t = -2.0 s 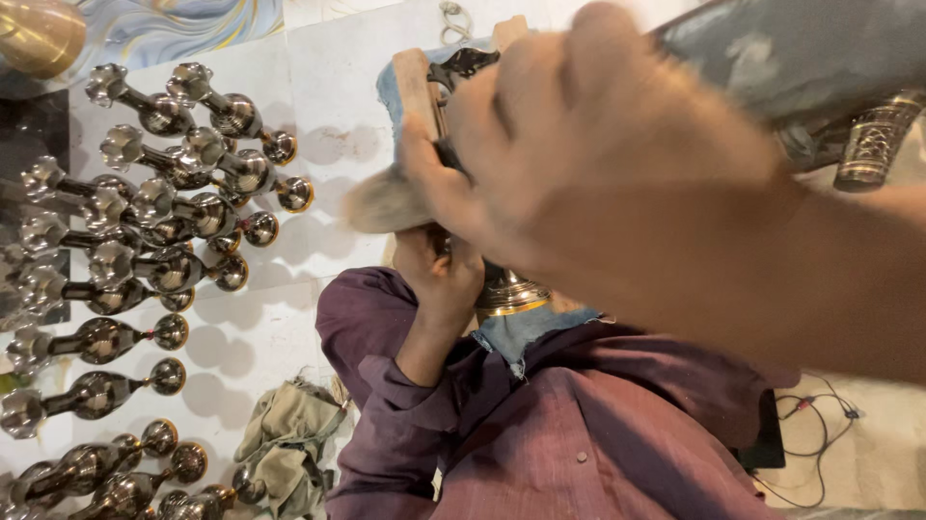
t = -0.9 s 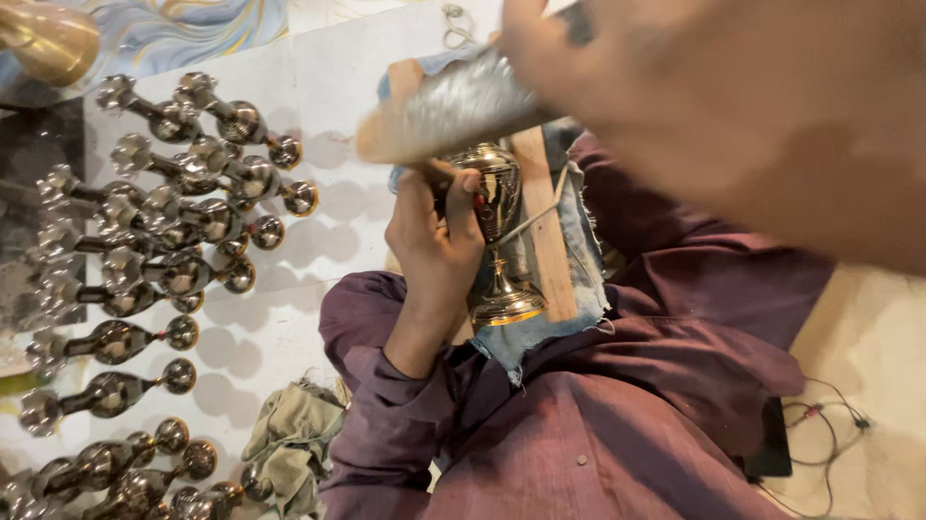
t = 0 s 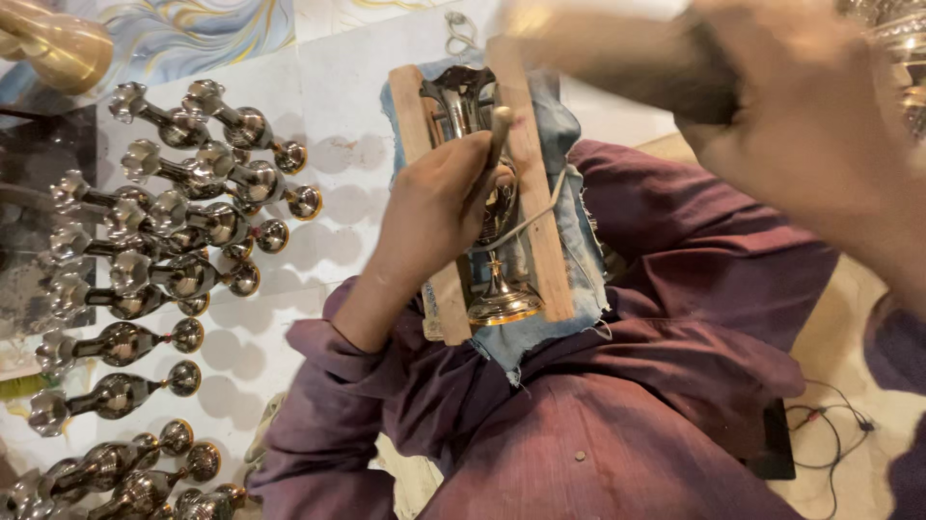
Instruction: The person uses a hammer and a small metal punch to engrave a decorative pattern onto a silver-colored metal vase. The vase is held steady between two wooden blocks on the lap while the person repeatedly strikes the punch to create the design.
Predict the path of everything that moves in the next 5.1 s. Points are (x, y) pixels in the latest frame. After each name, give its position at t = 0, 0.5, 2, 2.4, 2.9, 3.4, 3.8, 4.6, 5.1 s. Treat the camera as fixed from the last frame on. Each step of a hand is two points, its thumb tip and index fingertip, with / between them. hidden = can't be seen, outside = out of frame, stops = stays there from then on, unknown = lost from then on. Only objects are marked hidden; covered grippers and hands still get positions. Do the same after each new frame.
wooden mallet stick: (658, 61) (670, 148) (686, 99) (508, 56) (499, 71) (491, 85) (344, 151) (479, 111) (691, 145)
small metal punch: (495, 144) (543, 156) (515, 144) (451, 157) (432, 190) (427, 200) (422, 212) (434, 186) (544, 188)
left hand: (505, 173)/(492, 150) (510, 185)/(517, 166) (501, 162)/(500, 149) (472, 173)/(459, 165) (465, 190)/(457, 191) (462, 198)/(442, 194) (460, 200)/(429, 206) (459, 176)/(445, 177) (509, 202)/(532, 178)
right hand: (689, 102)/(695, 41) (684, 175)/(701, 125) (684, 129)/(709, 65) (622, 71)/(595, 27) unknown

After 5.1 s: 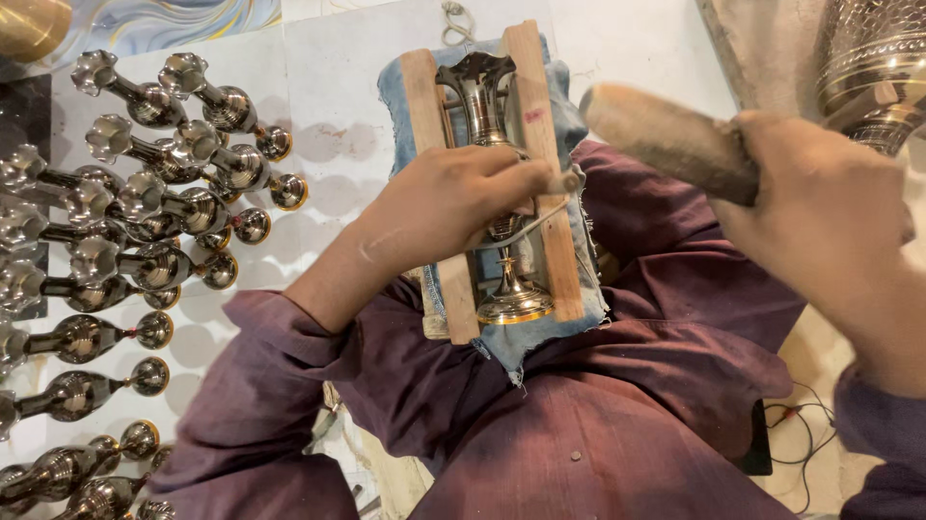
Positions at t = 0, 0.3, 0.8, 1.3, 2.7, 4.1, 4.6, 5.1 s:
wooden mallet stick: (694, 149) (705, 178) (701, 61) (417, 104) (412, 233) (685, 173) (714, 154) (530, 168)
small metal punch: (553, 185) (554, 190) (504, 164) (431, 182) hidden (589, 169) (461, 181) (392, 222)
left hand: (515, 198)/(541, 174) (522, 207)/(557, 181) (497, 190)/(494, 166) (463, 188)/(449, 189) (474, 229)/(473, 226) (551, 191)/(578, 162) (485, 183)/(469, 165) (476, 220)/(476, 211)
right hand: (714, 192)/(740, 129) (718, 193)/(759, 142) (676, 119)/(688, 39) (526, 126)/(522, 87) (536, 132)/(492, 76) (682, 201)/(728, 161) (671, 196)/(720, 163) (639, 134)/(610, 70)

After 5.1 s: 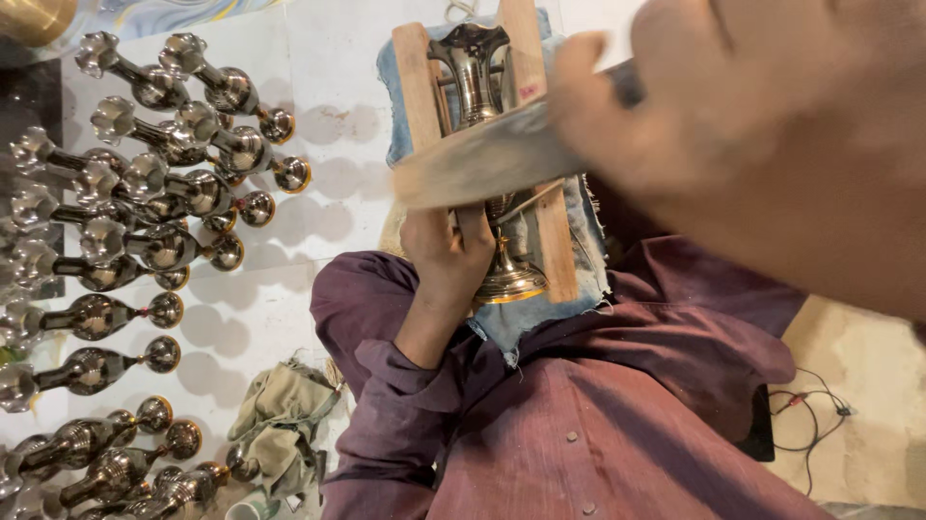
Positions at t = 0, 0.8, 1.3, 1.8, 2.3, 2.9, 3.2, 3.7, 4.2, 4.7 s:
wooden mallet stick: (521, 144) (670, 267) (665, 232) (665, 170) (667, 185) (644, 128) (541, 134) (514, 177) (651, 152) (693, 170)
small metal punch: (390, 203) (312, 252) (550, 175) (542, 160) (543, 188) (430, 188) (424, 207) (466, 184) (516, 156) (547, 130)
left hand: (475, 202)/(475, 192) (349, 248)/(329, 250) (525, 189)/(546, 158) (515, 186)/(532, 157) (511, 204)/(517, 179) (467, 186)/(446, 185) (459, 201)/(442, 200) (460, 212)/(461, 200) (519, 185)/(506, 165) (525, 174)/(548, 131)
right hand: (633, 108)/(601, 39) (646, 314)/(663, 281) (667, 278)/(690, 206) (696, 210)/(746, 133) (692, 219)/(712, 156) (702, 181)/(685, 90) (632, 146)/(564, 80) (645, 182)/(564, 111) (707, 192)/(715, 111) (667, 228)/(721, 155)

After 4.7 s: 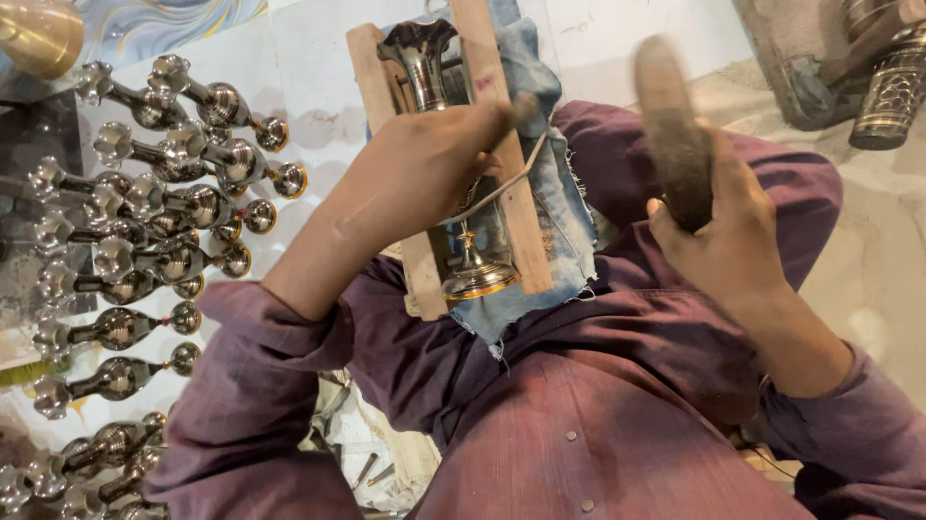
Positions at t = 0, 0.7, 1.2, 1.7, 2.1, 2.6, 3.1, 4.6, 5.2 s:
wooden mallet stick: (677, 144) (738, 107) (559, 108) (527, 173) (679, 75) (638, 115) (671, 125) (559, 93) (516, 114)
small metal punch: (514, 118) (516, 136) (427, 167) (446, 167) (462, 168) (509, 135) (529, 87) hidden (433, 180)
left hand: (497, 165)/(514, 119) (496, 167)/(496, 140) (457, 172)/(439, 172) (457, 190)/(450, 180) (482, 173)/(463, 153) (500, 167)/(496, 145) (500, 134)/(506, 99) (470, 160)/(451, 151) (449, 179)/(437, 167)
right hand: (656, 206)/(703, 127) (671, 175)/(722, 95) (663, 120)/(601, 53) (623, 137)/(567, 91) (688, 118)/(662, 55) (679, 150)/(686, 68) (650, 190)/(694, 107) (660, 84)/(613, 5) (614, 97)/(552, 41)

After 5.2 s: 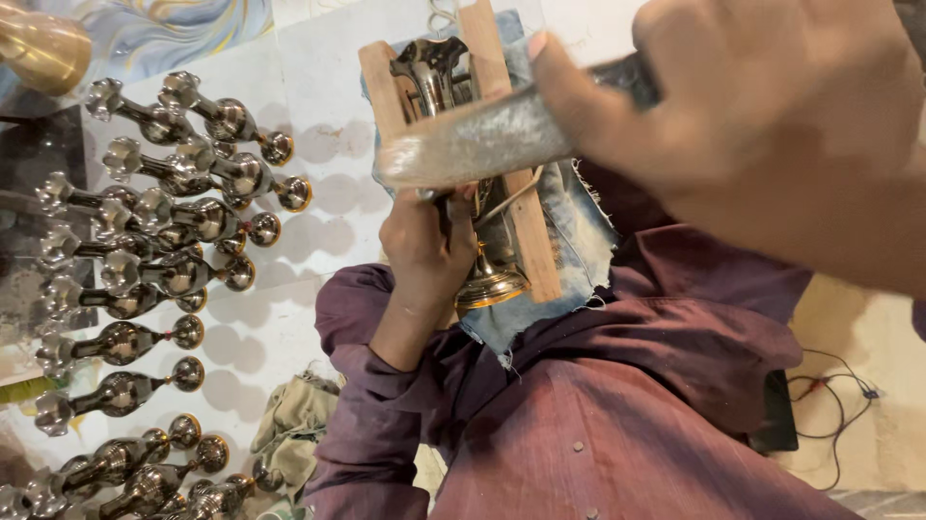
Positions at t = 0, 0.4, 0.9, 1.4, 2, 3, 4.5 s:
wooden mallet stick: (528, 127) (506, 126) (603, 61) (668, 88) (645, 158) (550, 43) (521, 86)
small metal punch: (440, 192) (450, 179) (465, 161) (520, 124) (560, 125) (446, 137) hidden
left hand: (456, 192)/(445, 180) (461, 195)/(452, 189) (486, 181)/(468, 176) (505, 158)/(498, 139) (514, 156)/(521, 132) (473, 155)/(448, 143) (456, 169)/(442, 151)
right hand: (625, 110)/(564, 56) (593, 97)/outside (682, 98)/(645, 24) (667, 132)/(691, 43) (656, 209)/(662, 133) (664, 72)/outside (612, 92)/outside

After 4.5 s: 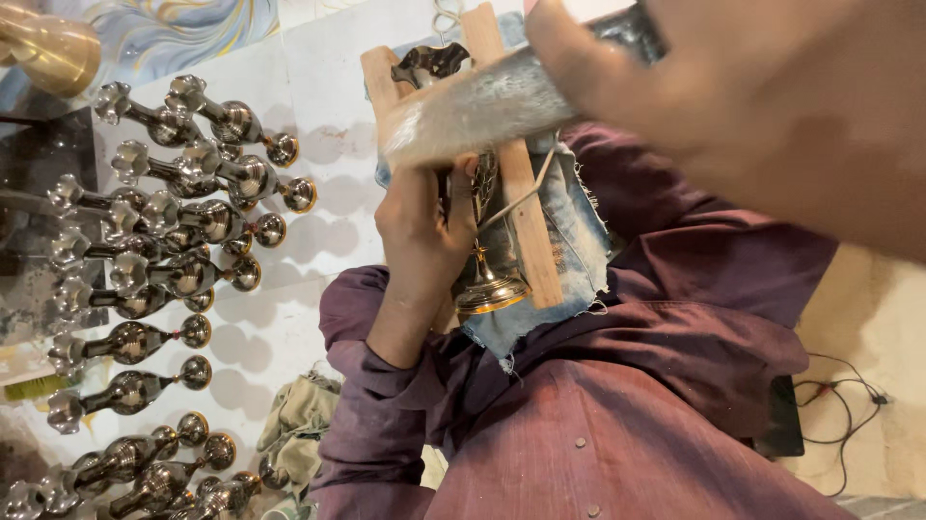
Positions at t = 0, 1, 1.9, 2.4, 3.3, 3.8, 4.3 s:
wooden mallet stick: (521, 94) (693, 239) (720, 169) (758, 76) (519, 30) (387, 170) (475, 137)
small metal punch: hidden (318, 206) (578, 158) (525, 127) (434, 164) hidden hidden
left hand: (459, 173)/(445, 155) (350, 205)/(334, 202) (510, 179)/(553, 159) (502, 162)/(505, 127) (463, 170)/(440, 163) (451, 204)/(452, 192) (428, 188)/(435, 174)
right hand: (613, 99)/outside (653, 270)/(673, 235) (686, 197)/(719, 164) (710, 125)/(742, 84) (630, 54)/(617, 10) (488, 84)/(417, 27) (615, 152)/(577, 48)

